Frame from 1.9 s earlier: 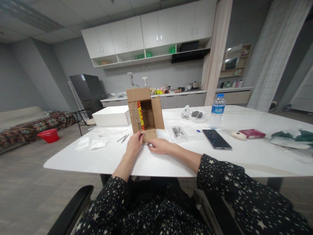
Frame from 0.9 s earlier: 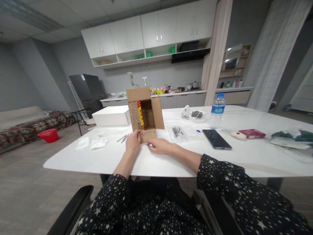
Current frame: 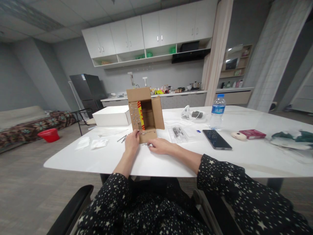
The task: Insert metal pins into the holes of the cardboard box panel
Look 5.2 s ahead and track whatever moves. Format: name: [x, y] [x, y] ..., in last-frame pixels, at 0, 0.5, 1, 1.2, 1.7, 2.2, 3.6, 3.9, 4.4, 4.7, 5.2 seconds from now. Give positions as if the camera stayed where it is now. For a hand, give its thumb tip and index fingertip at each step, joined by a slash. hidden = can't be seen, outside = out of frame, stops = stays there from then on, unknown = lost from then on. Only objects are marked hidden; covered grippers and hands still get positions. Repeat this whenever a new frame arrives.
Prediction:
left hand: [139, 132]/[140, 133] [139, 133]/[140, 134] [139, 133]/[139, 131] [140, 134]/[140, 133] [146, 140]/[147, 142] [146, 140]/[146, 143] [144, 134]/[144, 133] [145, 135]/[145, 135] [145, 138]/[145, 138] stops

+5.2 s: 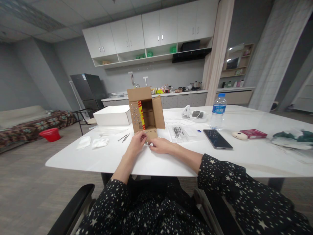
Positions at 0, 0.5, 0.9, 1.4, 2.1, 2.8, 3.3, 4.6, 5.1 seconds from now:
left hand: [146, 137]/[146, 138] [147, 142]/[147, 142] [146, 142]/[148, 142] [146, 144]/[146, 144] [143, 135]/[144, 134] [143, 137]/[144, 136] [144, 138]/[145, 136] [146, 140]/[147, 139] [144, 137]/[147, 134]

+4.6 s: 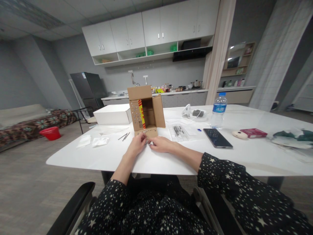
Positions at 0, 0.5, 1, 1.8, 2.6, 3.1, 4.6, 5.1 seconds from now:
left hand: [146, 139]/[147, 138] [144, 136]/[147, 132] [143, 135]/[146, 133] [143, 135]/[144, 133] [140, 132]/[142, 132] [137, 132]/[139, 130] [147, 142]/[149, 142] [147, 142]/[148, 142]

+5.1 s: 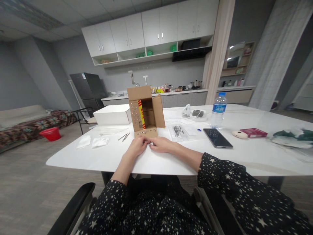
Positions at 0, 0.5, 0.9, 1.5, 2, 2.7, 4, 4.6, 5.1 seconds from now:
left hand: [147, 142]/[148, 142] [146, 140]/[146, 140] [145, 136]/[145, 136] [143, 134]/[145, 132] [142, 133]/[144, 130] [143, 133]/[143, 133] [142, 135]/[143, 134] [144, 138]/[145, 134] [146, 140]/[147, 138]

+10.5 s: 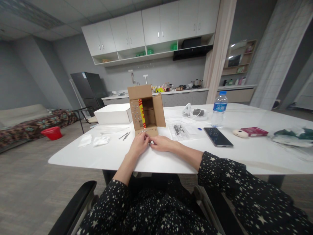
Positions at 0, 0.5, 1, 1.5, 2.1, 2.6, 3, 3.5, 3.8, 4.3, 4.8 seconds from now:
left hand: [147, 138]/[149, 138] [147, 140]/[148, 140] [147, 140]/[147, 140] [146, 141]/[144, 142] [145, 141]/[143, 142] [145, 137]/[146, 138] [146, 139]/[148, 140] stops

